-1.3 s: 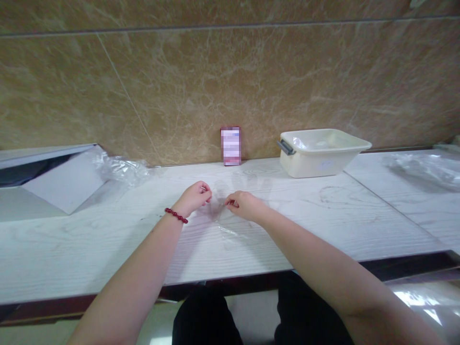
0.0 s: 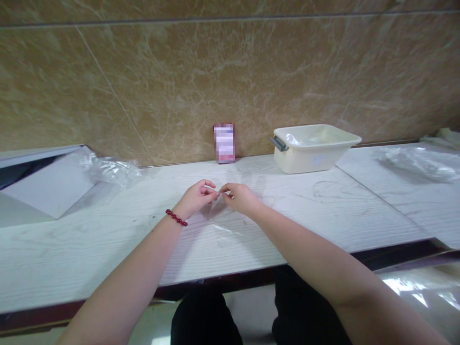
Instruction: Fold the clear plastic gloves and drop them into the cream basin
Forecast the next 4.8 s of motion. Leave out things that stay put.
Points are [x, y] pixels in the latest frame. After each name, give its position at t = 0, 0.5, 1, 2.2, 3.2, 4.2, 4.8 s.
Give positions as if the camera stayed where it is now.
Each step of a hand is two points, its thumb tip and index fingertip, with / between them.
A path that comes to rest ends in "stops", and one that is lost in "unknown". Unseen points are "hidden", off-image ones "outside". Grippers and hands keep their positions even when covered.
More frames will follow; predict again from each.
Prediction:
left hand: [220, 194]/[216, 189] [213, 196]/[212, 195] [216, 211]/[219, 202] [222, 212]/[222, 197] [219, 217]/[220, 201] [215, 222]/[217, 199] [212, 229]/[216, 197]
right hand: [224, 195]/[219, 193] [232, 196]/[226, 201] [236, 200]/[230, 205] [234, 200]/[230, 192] [238, 199]/[233, 200] [240, 205]/[236, 198] [241, 204]/[237, 198]

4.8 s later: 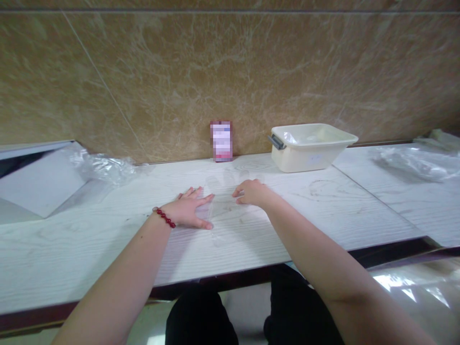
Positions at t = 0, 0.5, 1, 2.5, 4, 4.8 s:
clear plastic glove: [234, 203] [234, 203] [234, 203] [244, 199] stops
left hand: [208, 228]/[212, 195] [214, 204]/[214, 189] [214, 201]/[214, 189] [241, 180]/[244, 178] [238, 186]/[240, 182] [240, 189]/[239, 182]
right hand: [238, 203]/[234, 197] [261, 175]/[259, 170] [263, 177]/[264, 176] [255, 188]/[252, 165] [256, 185]/[250, 182] [256, 192]/[249, 186]

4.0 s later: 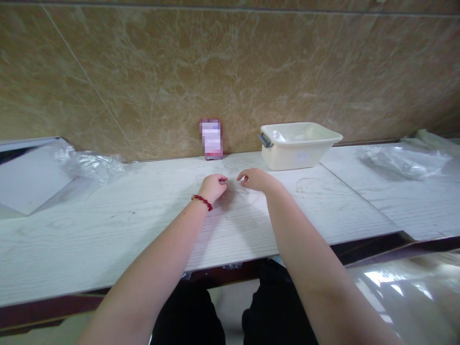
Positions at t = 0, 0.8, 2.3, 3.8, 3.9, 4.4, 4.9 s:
left hand: [226, 183]/[228, 180] [228, 187]/[227, 180] [239, 195]/[238, 187] [235, 199]/[232, 193] [234, 198]/[231, 191] [206, 176]/[208, 178] [196, 247]/[205, 236]
right hand: [244, 183]/[239, 180] [243, 190]/[238, 184] [246, 194]/[237, 185] [251, 188]/[242, 184] [252, 182]/[243, 179] [248, 183]/[242, 185] [243, 189]/[239, 188]

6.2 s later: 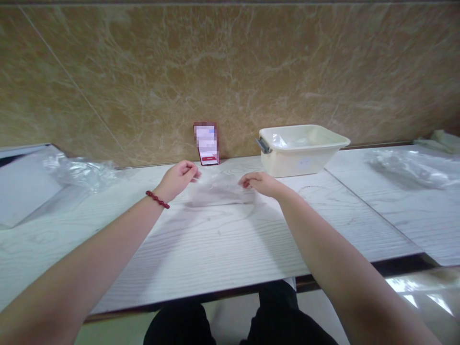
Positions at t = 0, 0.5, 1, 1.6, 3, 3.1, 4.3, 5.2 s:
left hand: [199, 168]/[197, 171] [200, 171]/[199, 172] [199, 176]/[199, 178] [190, 177]/[188, 173] [208, 189]/[206, 180] [212, 193]/[211, 183] unknown
right hand: [251, 183]/[240, 186] [234, 183]/[235, 186] [235, 185]/[236, 176] [237, 184]/[232, 182] [233, 190]/[234, 182] [233, 190]/[235, 183] [246, 187]/[247, 191] [227, 184]/[228, 176]

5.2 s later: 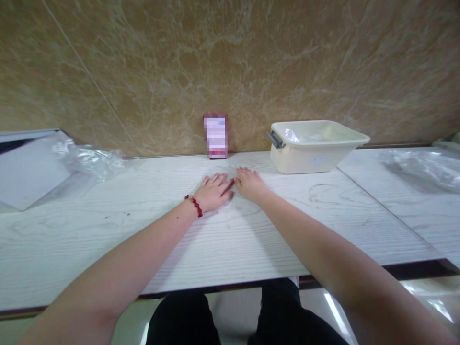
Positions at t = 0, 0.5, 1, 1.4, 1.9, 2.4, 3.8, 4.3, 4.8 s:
clear plastic glove: [230, 181] [230, 181] [230, 181] [230, 181] [230, 181] [230, 181] [235, 180] [236, 181] [240, 174]
left hand: [232, 192]/[233, 180] [196, 182]/[204, 178] [204, 178]/[206, 177] [203, 180]/[205, 172] [204, 179]/[204, 174] [229, 183]/[227, 172] [227, 181]/[222, 171] [241, 201]/[237, 181] [234, 182]/[235, 186]
right hand: [236, 178]/[236, 170] [235, 182]/[237, 172] [234, 183]/[236, 172] [233, 184]/[236, 173] [234, 182]/[238, 171] [234, 182]/[239, 170] [253, 194]/[251, 195] [254, 191]/[250, 192] [257, 160]/[249, 161]

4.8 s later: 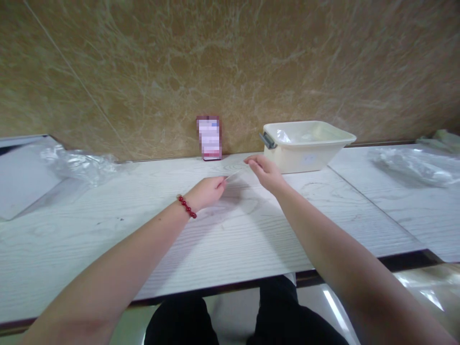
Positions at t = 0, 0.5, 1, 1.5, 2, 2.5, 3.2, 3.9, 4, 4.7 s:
clear plastic glove: [233, 175] [226, 188] [223, 198] [224, 192] [225, 192] [226, 191] [222, 180] stops
left hand: [228, 184]/[229, 187] [207, 178]/[217, 178] [208, 186]/[216, 185] [211, 194]/[218, 184] [209, 187]/[212, 182] [205, 179]/[211, 183] [211, 183]/[207, 174] [211, 186]/[210, 174] [210, 187]/[209, 173] [209, 186]/[209, 169]
right hand: [250, 161]/[243, 162] [247, 164]/[232, 180] [235, 192]/[231, 189] [237, 188]/[232, 184] [239, 182]/[235, 179] [244, 181]/[246, 178] [236, 181]/[235, 182] [238, 182]/[238, 172] [239, 181]/[239, 171] [237, 177]/[241, 174]

